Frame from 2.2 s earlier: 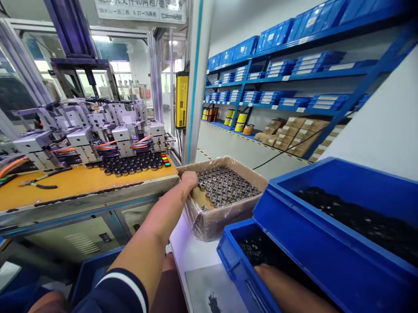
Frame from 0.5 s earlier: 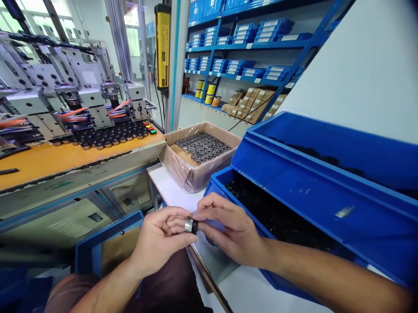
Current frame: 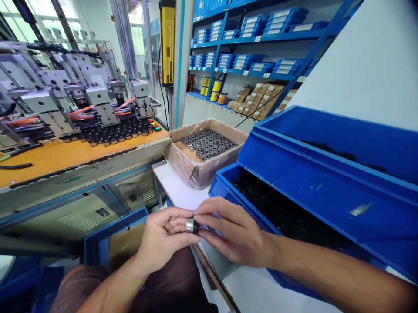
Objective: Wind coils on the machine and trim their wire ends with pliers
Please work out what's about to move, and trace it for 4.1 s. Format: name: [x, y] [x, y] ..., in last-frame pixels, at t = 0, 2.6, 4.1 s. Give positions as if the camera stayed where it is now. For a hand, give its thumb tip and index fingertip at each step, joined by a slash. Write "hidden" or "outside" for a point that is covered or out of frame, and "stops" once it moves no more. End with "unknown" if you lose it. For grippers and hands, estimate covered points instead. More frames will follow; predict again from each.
silver metal stator core: [190, 225] [176, 221] [184, 222]
black plastic end cap: [196, 226] [172, 221] [180, 222]
left hand: [200, 244]/[193, 216] [184, 231]/[182, 216] [195, 238]/[188, 211]
right hand: [203, 229]/[196, 221] [308, 117]/[314, 134] [198, 224]/[190, 219]

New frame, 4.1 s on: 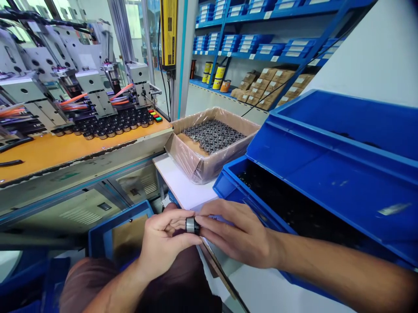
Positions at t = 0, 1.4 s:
silver metal stator core: [190, 225] [202, 227]
left hand: [203, 243]/[196, 213] [193, 223]/[201, 206]

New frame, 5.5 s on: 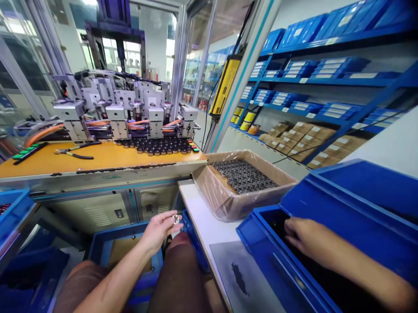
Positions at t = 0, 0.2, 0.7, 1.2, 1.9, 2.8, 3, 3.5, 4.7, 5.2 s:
silver metal stator core: [177, 219] [188, 222] [215, 235] [219, 245] [220, 241] [228, 249] [228, 252] [229, 253] [211, 249] [205, 245]
black plastic end cap: hidden hidden [233, 243] [234, 246] [233, 246] [234, 251] [235, 254] [235, 256] hidden [201, 243]
left hand: [181, 216]/[181, 213] [192, 224]/[194, 214] [215, 234]/[216, 229] [224, 258]/[223, 238] [225, 256]/[224, 236] [235, 270]/[235, 242] [237, 275]/[236, 242] [239, 275]/[236, 243] [217, 259]/[211, 245] [223, 265]/[215, 242]
right hand: [287, 233]/[293, 240] [259, 229]/[256, 229] [238, 248]/[236, 250] [238, 252]/[236, 254] [235, 256]/[234, 254] [240, 255]/[235, 244] [243, 258]/[238, 248] [244, 262]/[238, 252] unknown

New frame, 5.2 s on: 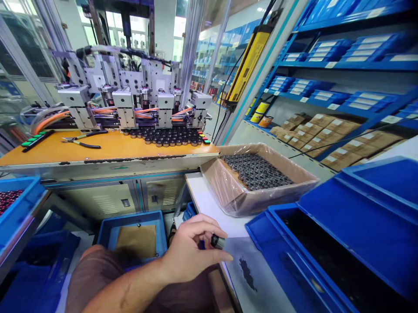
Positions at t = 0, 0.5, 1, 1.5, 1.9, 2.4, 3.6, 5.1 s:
silver metal stator core: [219, 243] [224, 243] [248, 253] [245, 254] [243, 251] [259, 257] [258, 255] [168, 137]
black plastic end cap: [214, 240] [220, 242] [243, 251] hidden hidden hidden hidden hidden
black plastic end cap: hidden hidden [261, 259] [257, 260] [258, 260] [258, 249] [256, 247] hidden
left hand: [239, 265]/[230, 240] [238, 265]/[230, 235] [261, 278]/[258, 245] [254, 277]/[254, 245] [247, 271]/[251, 240] [259, 271]/[257, 241] [245, 245]/[248, 239] [172, 138]/[171, 133]

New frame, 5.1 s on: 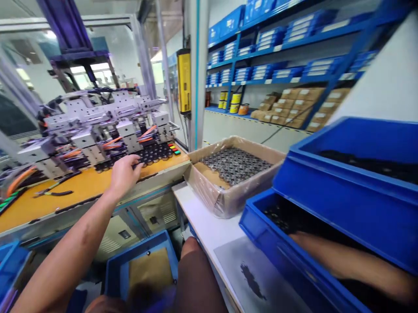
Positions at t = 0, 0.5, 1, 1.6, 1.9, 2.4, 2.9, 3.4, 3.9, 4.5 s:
silver metal stator core: hidden hidden hidden hidden [173, 234] [195, 279] [211, 282] [210, 285] stops
left hand: [142, 166]/[141, 161] [220, 177]/[217, 173] [224, 176]/[221, 171] [226, 181]/[225, 173] [179, 243]/[180, 227] [202, 298]/[200, 265] [223, 307]/[215, 265] outside/[217, 271] stops

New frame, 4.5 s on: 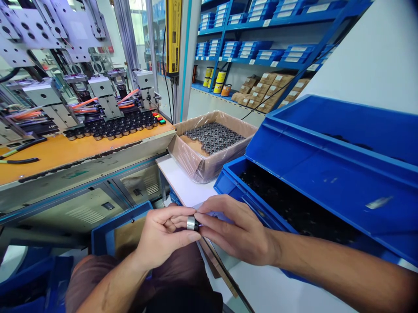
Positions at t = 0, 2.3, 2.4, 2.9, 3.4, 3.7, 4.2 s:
silver metal stator core: [191, 223] [167, 211] [174, 211] [194, 214] [197, 215] [202, 218] [201, 221]
black plastic end cap: [197, 225] [163, 212] [170, 212] [190, 214] hidden hidden hidden
black plastic end cap: hidden hidden [232, 178] [201, 213] [204, 215] [209, 217] [201, 216]
left hand: [201, 241]/[196, 212] [179, 224]/[174, 204] [185, 224]/[181, 203] [204, 226]/[200, 204] [206, 229]/[203, 202] [213, 232]/[205, 208] [202, 230]/[203, 213]

